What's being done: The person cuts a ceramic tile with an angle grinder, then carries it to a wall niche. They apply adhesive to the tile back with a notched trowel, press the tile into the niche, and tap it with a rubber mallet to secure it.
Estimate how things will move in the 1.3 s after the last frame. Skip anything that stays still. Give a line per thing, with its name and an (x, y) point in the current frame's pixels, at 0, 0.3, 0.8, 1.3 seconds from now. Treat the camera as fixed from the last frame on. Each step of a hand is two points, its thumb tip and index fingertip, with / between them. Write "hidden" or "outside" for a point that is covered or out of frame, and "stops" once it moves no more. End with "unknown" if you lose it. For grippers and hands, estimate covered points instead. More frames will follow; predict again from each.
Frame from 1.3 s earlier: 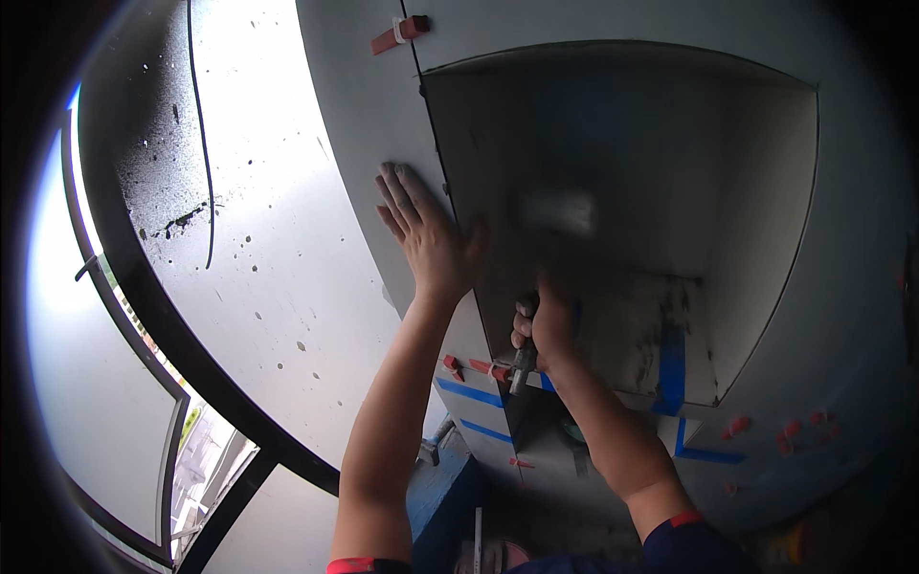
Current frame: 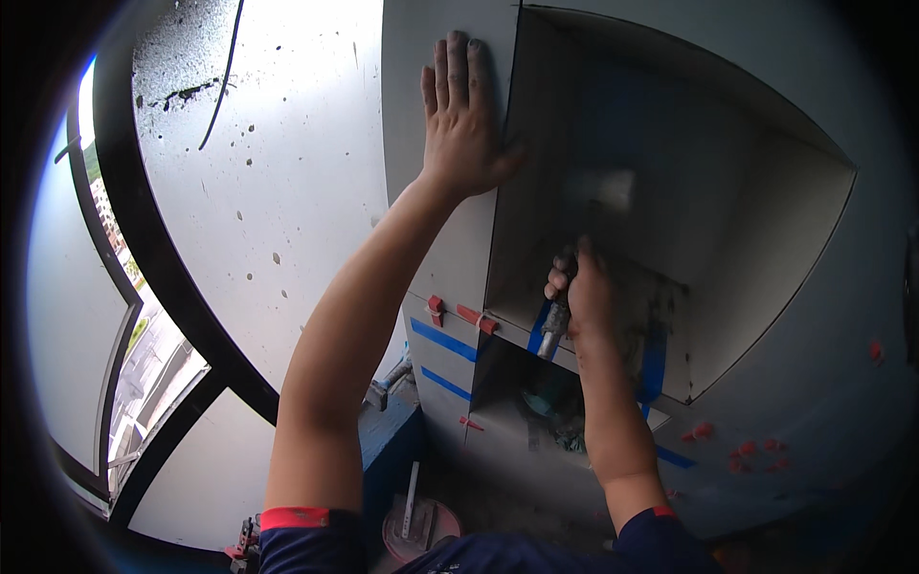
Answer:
white-headed rubber mallet: (583, 240) (559, 237) (564, 218) (570, 211)
right hand: (586, 236)/(570, 258) (563, 229)/(549, 243) (566, 216)/(548, 233) (566, 213)/(551, 222)

